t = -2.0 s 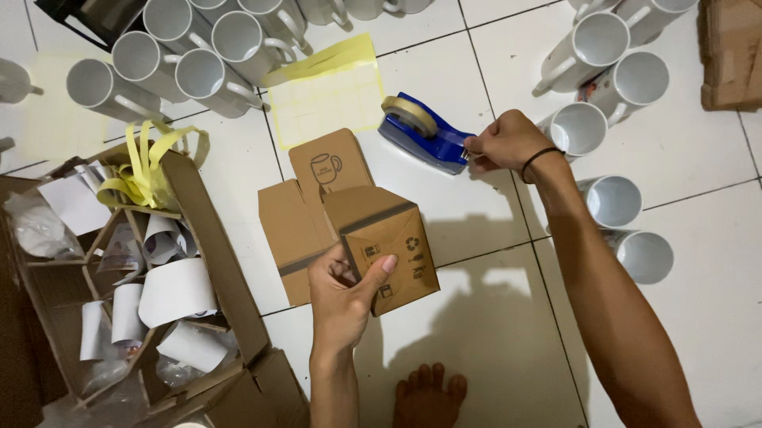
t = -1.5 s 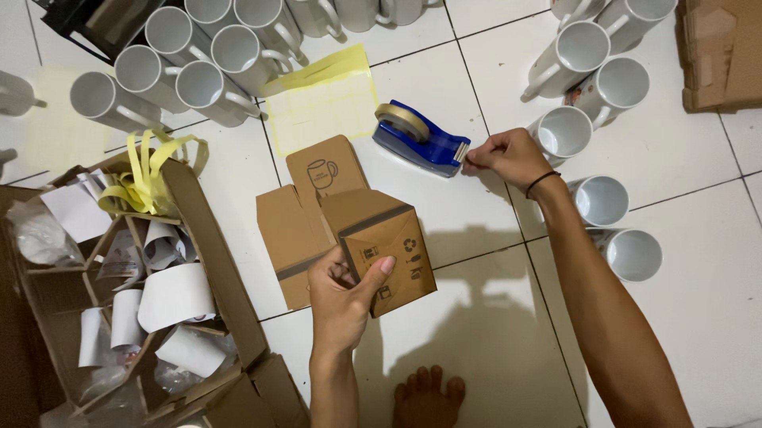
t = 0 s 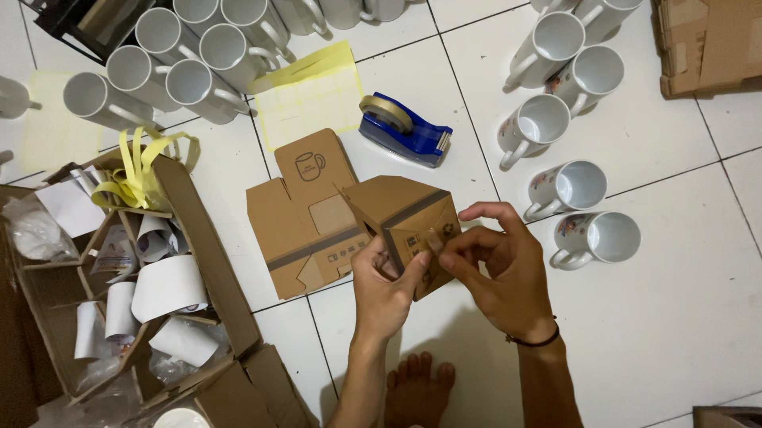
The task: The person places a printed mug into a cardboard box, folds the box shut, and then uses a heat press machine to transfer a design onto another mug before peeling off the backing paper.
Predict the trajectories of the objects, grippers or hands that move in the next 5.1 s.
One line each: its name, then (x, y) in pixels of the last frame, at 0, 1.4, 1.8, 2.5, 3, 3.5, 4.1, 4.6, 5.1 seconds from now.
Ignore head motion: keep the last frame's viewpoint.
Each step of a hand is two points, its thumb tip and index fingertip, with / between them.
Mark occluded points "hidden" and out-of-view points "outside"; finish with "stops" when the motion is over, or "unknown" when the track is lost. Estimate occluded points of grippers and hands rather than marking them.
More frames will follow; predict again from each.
small brown cardboard mug box: (407, 232) (596, 331) hidden hidden hidden hidden hidden hidden hidden
left hand: (429, 253)/(424, 242) (517, 343)/(534, 332) (436, 255)/(431, 242) (329, 105)/(316, 96) outside outside outside outside outside
right hand: (442, 260)/(457, 218) (594, 363)/(603, 306) (666, 321)/(716, 374) (457, 49)/(472, 17) outside outside outside outside outside

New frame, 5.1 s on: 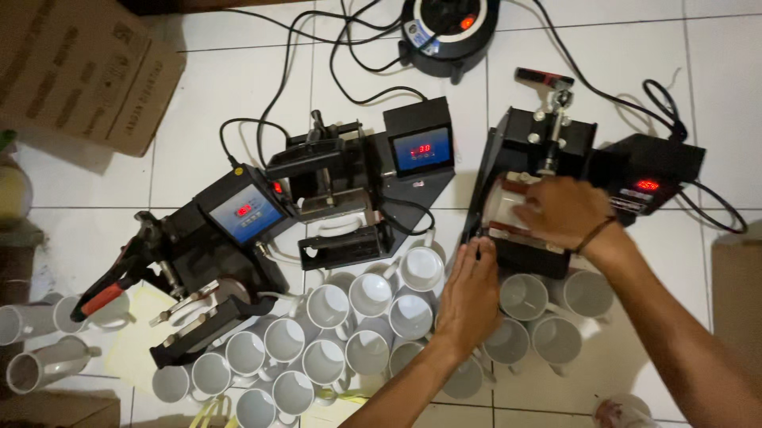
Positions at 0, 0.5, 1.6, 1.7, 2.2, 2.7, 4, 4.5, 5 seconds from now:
white ceramic mug: (512, 208) (464, 171) (573, 422) stops
white ceramic mug: (587, 294) (587, 294) (587, 294) (587, 294) (587, 292) (610, 236) (513, 209) (517, 209) (527, 217)
right hand: (520, 209)/(530, 208) (503, 194)/(504, 196) outside outside (603, 319)/(607, 303) (634, 248)/(628, 243) (522, 210)/(523, 210) (530, 213)/(531, 211) (620, 35)/(611, 55)

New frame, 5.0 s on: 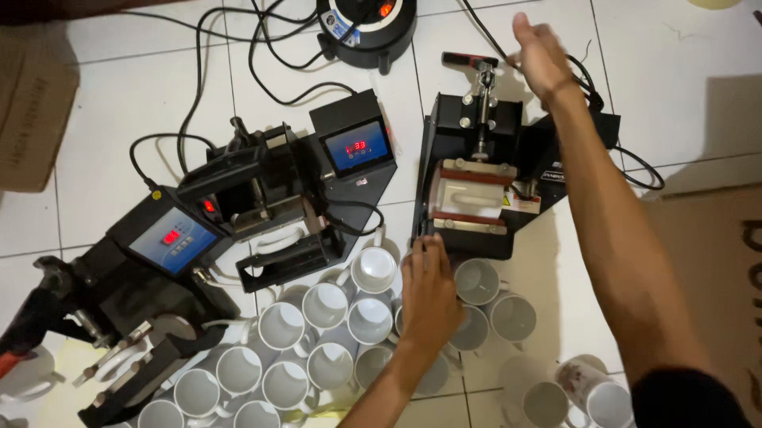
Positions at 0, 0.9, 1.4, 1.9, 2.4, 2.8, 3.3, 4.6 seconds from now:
heat press lever with red grip: (469, 61) (507, 161) (499, 154) (499, 154) (499, 154) (499, 154) (499, 154) hidden
heat press lever with orange-red grip: (10, 363) (10, 363) (10, 363) (10, 363) (10, 363) (10, 363) (10, 363) (148, 274)
left hand: (447, 288)/(436, 236) (454, 303)/(439, 237) (452, 299)/(439, 240) (451, 297)/(444, 237) (439, 382)/(434, 325) outside outside outside
right hand: (521, 16)/(519, 36) (523, 165)/(509, 147) (566, 194)/(584, 165) (558, 194)/(579, 163) (564, 340)/(586, 319) outside outside (32, 347)/(28, 335)

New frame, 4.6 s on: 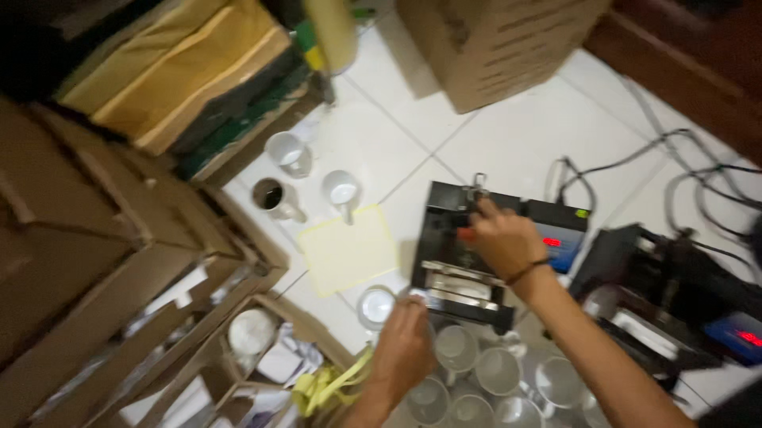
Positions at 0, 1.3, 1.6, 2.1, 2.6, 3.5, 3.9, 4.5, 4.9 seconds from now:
white ceramic mug: (460, 283) (460, 283) (441, 274) (424, 266) (445, 273) outside outside stops
heat press lever with orange-red grip: (479, 233) (478, 158) (481, 160) (481, 160) (481, 160) hidden hidden hidden hidden
left hand: (421, 333)/(426, 301) (418, 334)/(422, 303) (417, 342)/(422, 289) (413, 367)/(403, 321) outside outside outside outside outside/(436, 412)
right hand: (464, 233)/(481, 229) (471, 164)/(482, 154) (456, 270)/(463, 274) (439, 263)/(441, 273) (481, 320)/(474, 318) outside outside outside outside

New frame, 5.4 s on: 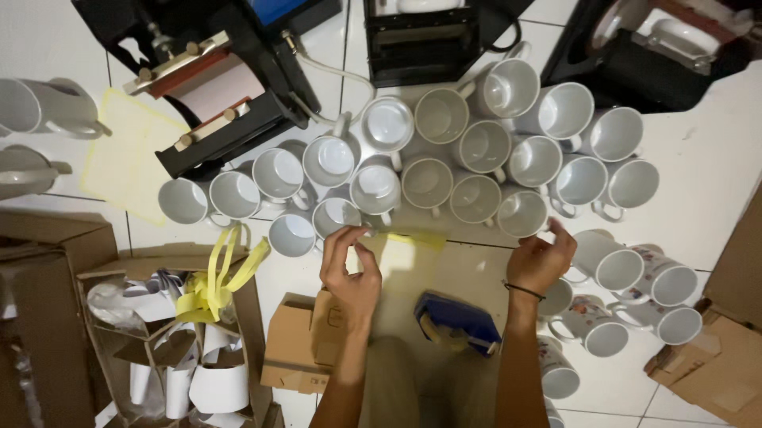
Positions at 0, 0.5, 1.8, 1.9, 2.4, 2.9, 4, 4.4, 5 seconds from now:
white ceramic mug: (522, 214) (515, 207) (231, 78) (230, 80) (222, 83) (187, 114) (215, 111) stops
left hand: (354, 244)/(365, 228) (261, 245)/(267, 225) (191, 208)/(158, 163) (190, 211)/(156, 164) (192, 212)/(155, 164) (204, 214)/(162, 166) (191, 222)/(148, 164) (199, 223)/(157, 165) (196, 225)/(150, 161)
right hand: (538, 243)/(553, 224) (543, 248)/(553, 230) (222, 67)/(241, 72) (220, 70)/(238, 72) (202, 76)/(222, 77) (172, 111)/(183, 109) outside outside outside

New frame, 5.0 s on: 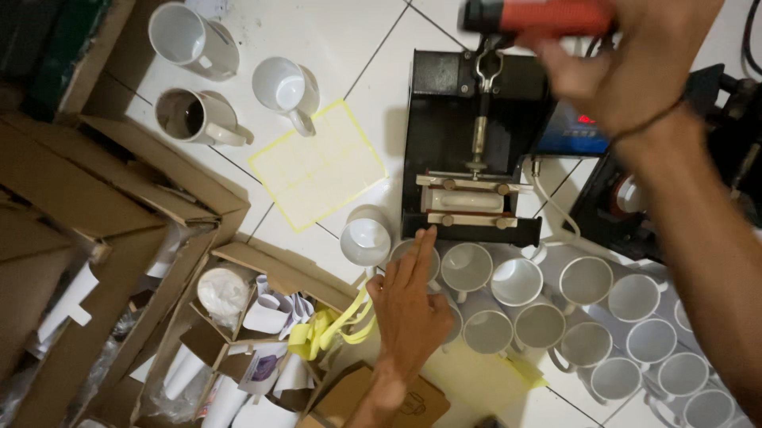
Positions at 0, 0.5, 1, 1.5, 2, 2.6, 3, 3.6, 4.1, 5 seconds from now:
heat press lever with orange-red grip: (550, 17) (506, 145) stops
left hand: (428, 303)/(432, 230) (431, 302)/(437, 231) (440, 303)/(441, 232) (471, 361)/(475, 309) outside outside outside outside outside outside
right hand: (535, 25)/(585, 17) (598, 178)/(595, 123) (568, 169)/(601, 129) (604, 277)/(627, 232) outside outside outside outside outside outside

